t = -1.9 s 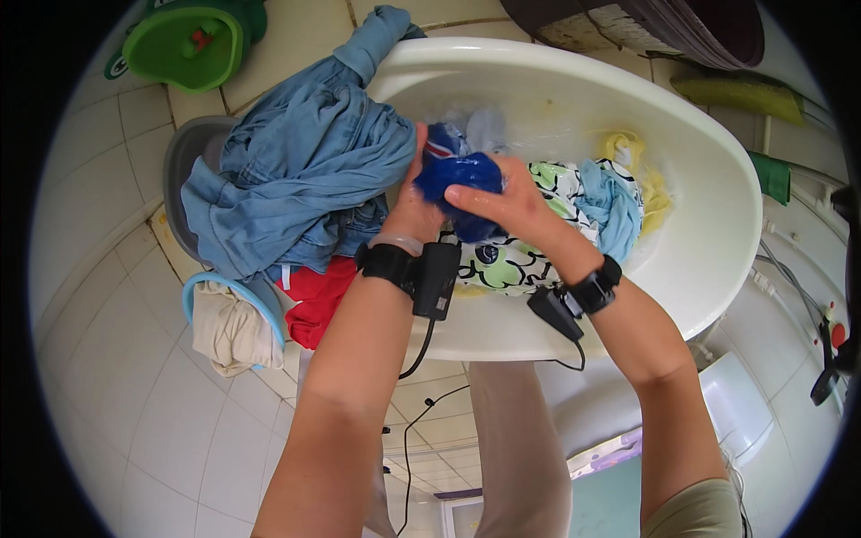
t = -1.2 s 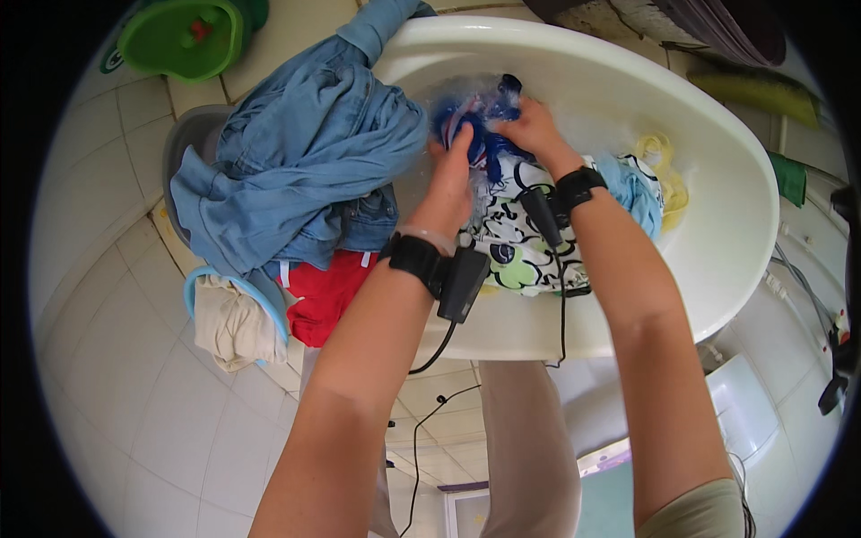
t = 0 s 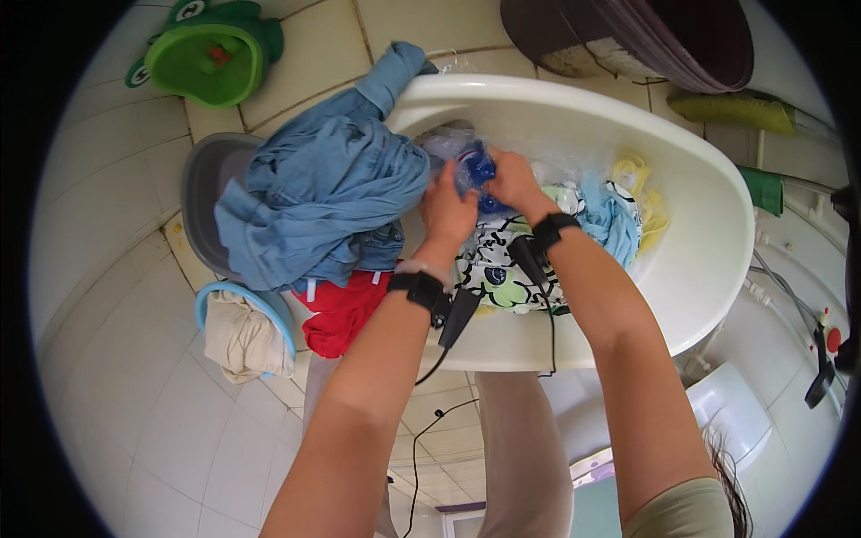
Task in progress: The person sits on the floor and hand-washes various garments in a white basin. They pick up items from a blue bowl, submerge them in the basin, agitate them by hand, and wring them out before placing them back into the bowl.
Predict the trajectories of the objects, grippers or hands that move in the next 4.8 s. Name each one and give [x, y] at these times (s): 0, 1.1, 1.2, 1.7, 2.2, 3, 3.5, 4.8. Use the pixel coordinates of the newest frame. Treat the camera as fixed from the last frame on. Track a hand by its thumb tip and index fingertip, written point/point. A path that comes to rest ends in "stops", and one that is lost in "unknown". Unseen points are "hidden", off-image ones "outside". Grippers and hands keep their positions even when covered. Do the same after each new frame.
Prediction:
dark blue and grey garment with striped trim: [474, 169] [644, 402] [635, 424] [632, 460] [308, 386] [217, 223] stops
white garment with green and black print: [503, 262] [503, 262] [503, 262] [503, 262] [503, 262] [512, 238] [538, 287] [509, 209]
left hand: [473, 187]/[456, 162] [589, 368]/[586, 322] [608, 388]/[600, 328] [630, 404]/[630, 371] [261, 350]/[299, 303] [299, 320]/[265, 278] [494, 298]/[492, 240] [469, 195]/[441, 157]
right hand: [487, 184]/[487, 153] [620, 455]/[658, 326] [581, 474]/[651, 348] [588, 495]/[644, 384] [481, 464]/[526, 336] [536, 260]/[532, 206] [573, 299]/[548, 251] [521, 247]/[516, 210]

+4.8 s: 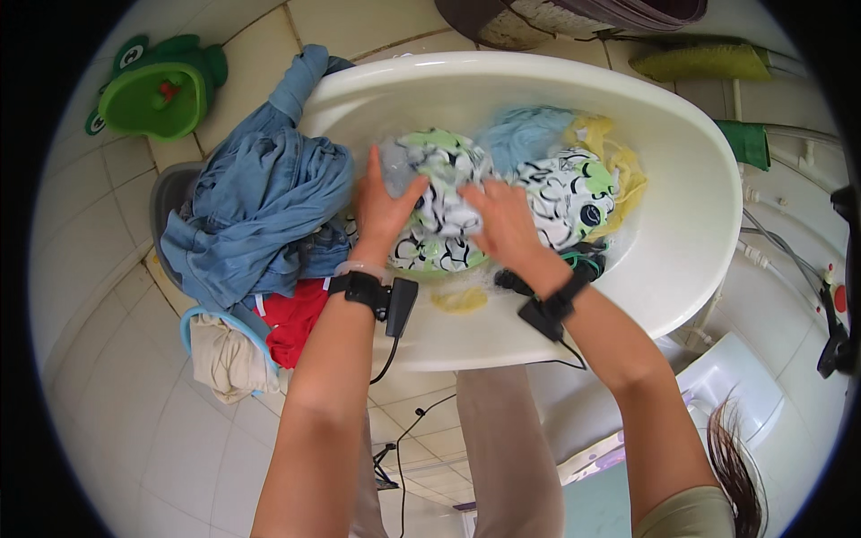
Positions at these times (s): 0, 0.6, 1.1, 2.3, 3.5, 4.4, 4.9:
white garment with green and black print: [455, 195] [479, 254] [538, 231] [538, 231] [538, 231] [454, 242] [467, 193]
small light blue garment: [525, 134] [525, 134] [460, 199] [457, 169] [468, 261] [139, 259] [184, 202]
left hand: [418, 187]/[385, 152] [457, 251]/[461, 214] [448, 146]/[433, 147] [434, 160]/[433, 152] [442, 233]/[460, 240] [111, 279]/[114, 269] [429, 312]/[416, 244]
right hand: [479, 234]/[466, 195] [484, 182]/[466, 161] [453, 215]/[453, 198] [462, 136]/[474, 115] [457, 265]/[471, 267] [520, 224]/[540, 203] [526, 177]/[532, 125]

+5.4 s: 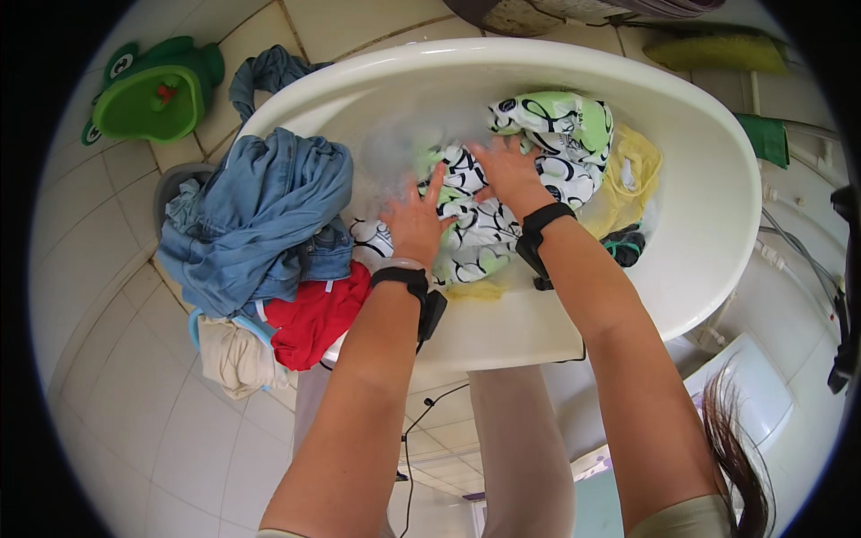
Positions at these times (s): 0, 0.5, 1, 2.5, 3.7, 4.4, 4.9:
white garment with green and black print: [491, 195] [468, 153] [476, 179] [488, 161] [575, 339] [645, 363] [642, 394]
left hand: [447, 221]/[435, 171] [423, 192]/[407, 154] [425, 229]/[441, 168] [428, 204]/[420, 185] [502, 401]/[533, 349] [570, 410]/[569, 344] [453, 319]/[564, 253]
right hand: [480, 198]/[457, 139] [499, 171]/[482, 134] [503, 230]/[480, 153] [487, 180]/[486, 167] [660, 380]/[657, 295] [660, 389]/[661, 318] [651, 415]/[652, 354]

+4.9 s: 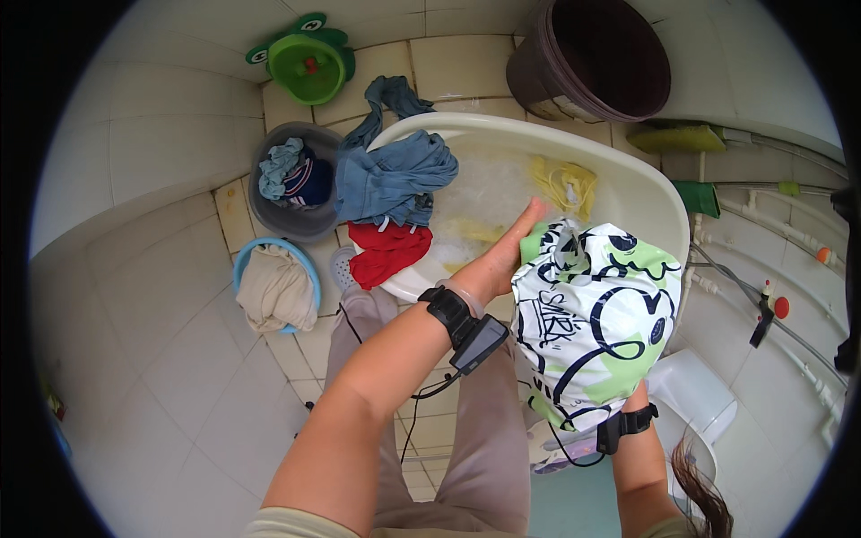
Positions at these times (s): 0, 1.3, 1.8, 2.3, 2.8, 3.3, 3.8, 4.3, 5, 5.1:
white garment with green and black print: [595, 323] [463, 294] [277, 197] [298, 170] stops
yellow garment with straps: [562, 188] [562, 188] [562, 188] [562, 188] [561, 199] [507, 225] [505, 202] [499, 204] [494, 209] [494, 213]
left hand: [531, 196]/[555, 214] [394, 303]/[393, 257] [235, 204]/[230, 191] [440, 293]/[447, 270] [477, 247]/[455, 241] [479, 202]/[497, 210] [463, 235]/[448, 225] [481, 188]/[485, 198] [478, 220]/[450, 216] [486, 211]/[458, 212]
right hand: [602, 337]/[602, 312] [486, 311]/[482, 263] [283, 237]/[300, 186] [538, 276]/[548, 260] [535, 239]/[538, 203] [496, 242]/[493, 221] [510, 223]/[516, 189] [502, 225]/[502, 210] [492, 222]/[508, 195] [497, 212]/[512, 191]

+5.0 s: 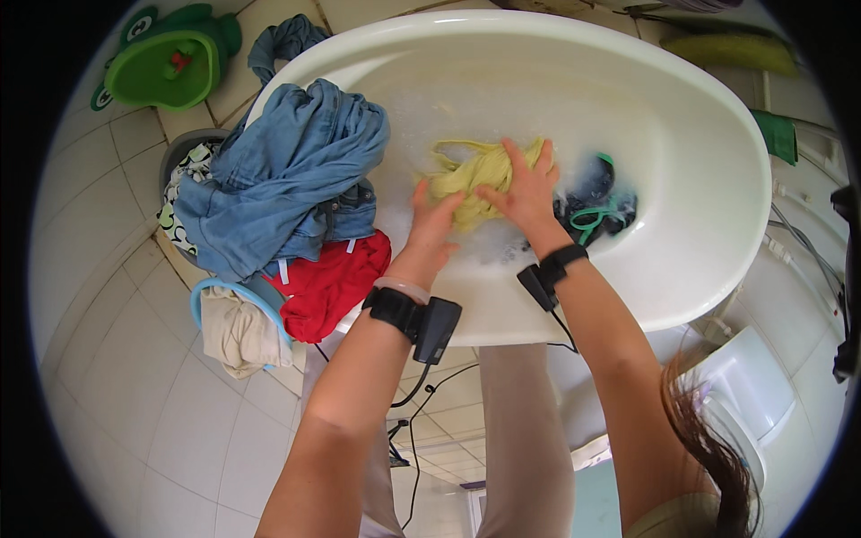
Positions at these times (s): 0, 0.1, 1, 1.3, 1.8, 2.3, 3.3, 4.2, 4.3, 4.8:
yellow garment with straps: [484, 179] [487, 182] [560, 364] [580, 427] [567, 460] [234, 447] [259, 339] [239, 355] stops
black garment with green trim: [596, 207] [596, 207] [596, 207] [596, 207] [596, 207] [596, 207] [596, 207] [613, 195] [550, 208] [486, 235]
left hand: [465, 193]/[425, 188] [475, 178]/[437, 179] [539, 321]/[534, 294] [560, 377]/[557, 344] [557, 405]/[567, 358] [212, 447]/[226, 427] [253, 331]/[246, 348] [471, 337]/[457, 292] [497, 260]/[472, 238] [467, 215]/[477, 212]
right hand: [490, 187]/[508, 142] [496, 169]/[514, 134] [608, 388]/[586, 263] [632, 391]/[606, 324] [647, 422]/[604, 357] [464, 427]/[451, 379] [516, 312]/[513, 307] [548, 209]/[564, 194] [521, 224]/[528, 209] [490, 205]/[500, 203]

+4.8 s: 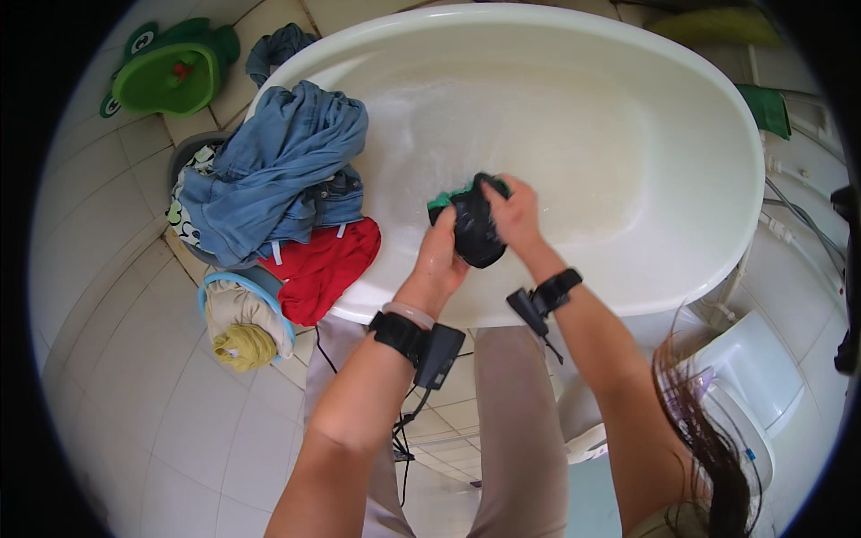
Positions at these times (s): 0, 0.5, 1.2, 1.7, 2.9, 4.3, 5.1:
black garment with green trim: [474, 221] [451, 199] [474, 284] [378, 332] [175, 199] [141, 246] [141, 246]
blue denim trousers: [273, 168] [273, 168] [273, 168] [273, 168] [271, 162] [663, 315] [375, 120]
left hand: [452, 201]/[463, 199] [436, 168]/[442, 173] [456, 244]/[471, 239] [402, 269]/[429, 274] [224, 210]/[186, 184] [621, 367]/[645, 369] [453, 254]/[438, 188]
right hand: [474, 191]/[484, 188] [446, 201]/[456, 180] [488, 265]/[499, 252] [418, 291]/[429, 279] [287, 212]/[257, 161] unknown

